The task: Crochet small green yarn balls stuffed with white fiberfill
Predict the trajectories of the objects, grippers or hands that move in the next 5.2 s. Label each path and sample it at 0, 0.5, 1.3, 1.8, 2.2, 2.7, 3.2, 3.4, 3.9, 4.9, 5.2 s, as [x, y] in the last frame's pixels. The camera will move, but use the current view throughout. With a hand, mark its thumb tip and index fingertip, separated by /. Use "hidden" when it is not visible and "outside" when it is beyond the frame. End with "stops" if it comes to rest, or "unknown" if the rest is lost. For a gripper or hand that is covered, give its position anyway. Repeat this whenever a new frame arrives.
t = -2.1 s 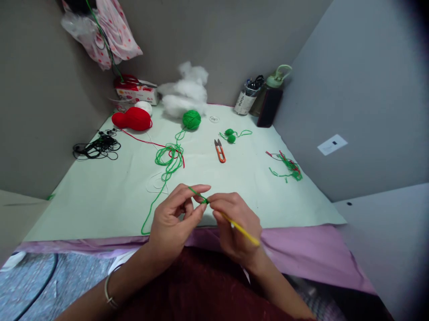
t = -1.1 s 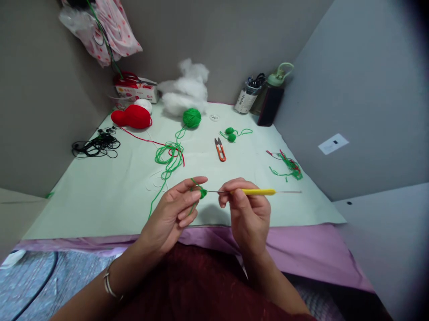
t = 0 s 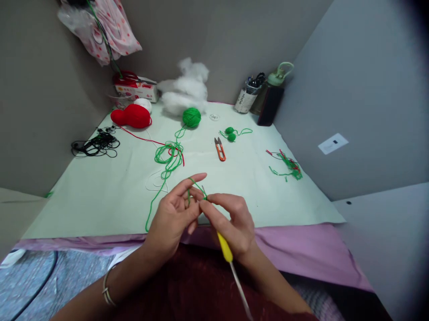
yellow-handled crochet hook: [224, 244] [241, 222] [250, 189] [247, 189] [256, 210] [254, 200] [257, 189] [248, 196] [252, 204] [262, 195] [255, 195]
small green crochet piece with working yarn: [204, 200] [207, 197] [202, 197] [209, 200] [206, 200] [209, 198] [204, 191] [209, 197] [206, 199] [202, 190] [208, 197]
left hand: [208, 199]/[206, 177] [211, 198]/[209, 177] [206, 196]/[211, 181] [212, 200]/[211, 182] [209, 199]/[209, 183] [212, 197]/[213, 179] [208, 192]/[211, 180] [214, 197]/[215, 182] [209, 198]/[210, 184] [207, 190]/[210, 180] [213, 195]/[212, 183]
right hand: [211, 212]/[199, 206] [213, 203]/[203, 197] [234, 187]/[226, 190] [229, 190]/[219, 192] [226, 205]/[215, 201] [229, 195]/[219, 195] [232, 189]/[223, 188] [225, 191]/[217, 190] [226, 201]/[215, 199] [233, 192]/[223, 192] [231, 191]/[222, 192]

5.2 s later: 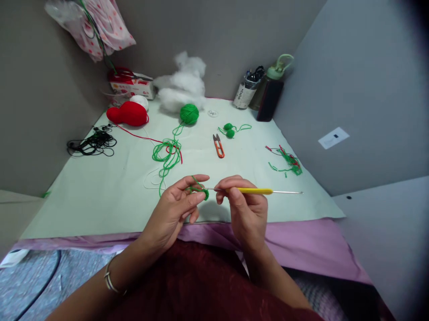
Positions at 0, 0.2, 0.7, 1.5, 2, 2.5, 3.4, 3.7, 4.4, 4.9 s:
yellow-handled crochet hook: [253, 191] [256, 194] [257, 197] [255, 205] [255, 197] [253, 201] [261, 195] [264, 201] [258, 209] [247, 189]
small green crochet piece with working yarn: [205, 193] [203, 193] [204, 195] [207, 197] [207, 198] [208, 198] [207, 198] [207, 198] [208, 199] [209, 202]
left hand: [211, 192]/[210, 179] [207, 191]/[206, 185] [208, 191]/[205, 190] [211, 195]/[207, 193] [211, 196]/[212, 188] [213, 199]/[213, 182] [211, 199]/[210, 191] [211, 198]/[205, 196] [210, 198]/[204, 199] [213, 199]/[213, 193]
right hand: [229, 188]/[220, 189] [232, 188]/[223, 188] [233, 193]/[223, 194] [226, 198]/[217, 199] [232, 193]/[223, 193] [228, 195]/[219, 196] [238, 190]/[229, 190] [239, 197]/[228, 198] [231, 201]/[220, 203] [231, 189]/[223, 194]

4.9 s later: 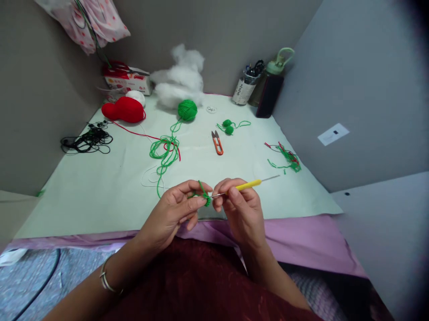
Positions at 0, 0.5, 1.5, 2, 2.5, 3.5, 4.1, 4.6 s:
yellow-handled crochet hook: [245, 186] [238, 195] [245, 200] [248, 198] [252, 193] [260, 195] [262, 188] [254, 181]
small green crochet piece with working yarn: [207, 200] [206, 197] [211, 217] [214, 191] [210, 192] [203, 185] [203, 184] [209, 193]
left hand: [211, 197]/[211, 191] [206, 194]/[198, 163] [167, 148]/[208, 172] [218, 194]/[217, 171] [213, 193]/[213, 171] [209, 186]/[212, 170] [207, 185]/[213, 174] [211, 192]/[213, 175]
right hand: [229, 187]/[222, 192] [209, 195]/[213, 194] [214, 208]/[222, 205] [220, 194]/[219, 191] [226, 187]/[220, 185] [231, 190]/[219, 186] [236, 183]/[226, 184] [237, 182]/[226, 185]

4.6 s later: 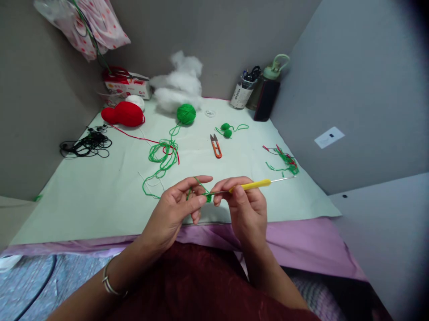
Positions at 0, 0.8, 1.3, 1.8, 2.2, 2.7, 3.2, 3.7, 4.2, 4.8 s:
yellow-handled crochet hook: [252, 185] [257, 216] [254, 207] [251, 199] [248, 194] [261, 197] [263, 205] [257, 193] [262, 197] [257, 221]
right hand: [235, 186]/[224, 190] [227, 204]/[215, 207] unknown

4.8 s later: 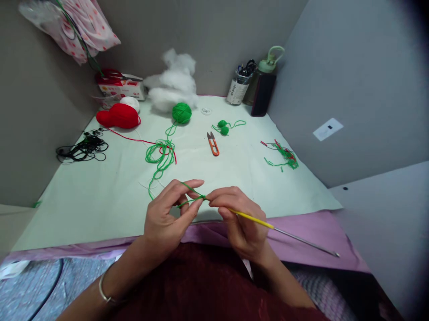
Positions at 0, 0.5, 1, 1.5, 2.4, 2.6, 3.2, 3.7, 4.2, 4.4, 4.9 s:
yellow-handled crochet hook: [251, 218] [257, 205] [245, 232] [248, 210] [236, 217] [245, 191] [245, 190] [244, 186] [242, 194] [246, 189] [253, 197]
left hand: [198, 199]/[204, 185] [204, 199]/[203, 185] [202, 198]/[199, 179] [205, 198]/[198, 176] [205, 192]/[209, 180] [204, 193]/[206, 182] [207, 197]/[209, 181] [208, 196]/[209, 183] [210, 198]/[208, 178] [209, 196]/[208, 179] [206, 197]/[205, 181]
right hand: [219, 209]/[208, 210] [227, 202]/[215, 203] [215, 212]/[204, 208] [216, 204]/[206, 203] [213, 199]/[203, 195] [224, 188]/[215, 189] [223, 189]/[214, 189] [224, 186]/[215, 188] [219, 192]/[210, 194] [226, 188]/[217, 190] [229, 196]/[216, 197]

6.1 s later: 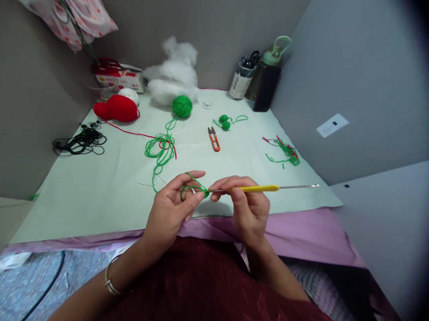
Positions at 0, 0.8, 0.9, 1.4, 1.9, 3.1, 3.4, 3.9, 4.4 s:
yellow-handled crochet hook: [256, 189] [259, 191] [257, 192] [247, 222] [252, 204] [243, 185] [240, 188] [243, 190] [248, 182]
left hand: [206, 192]/[204, 175] [206, 192]/[204, 174] [205, 192]/[203, 174] [207, 193]/[202, 173] [206, 189]/[205, 171] [203, 188]/[204, 172] [193, 184]/[202, 171] [207, 191]/[203, 170] [203, 189]/[205, 174]
right hand: [233, 188]/[221, 190] [233, 189]/[221, 191] [231, 190]/[220, 192] [218, 205]/[207, 198] [226, 196]/[215, 192] [222, 183]/[214, 181] [220, 185]/[211, 185] [221, 186]/[213, 185] [229, 183]/[219, 187]

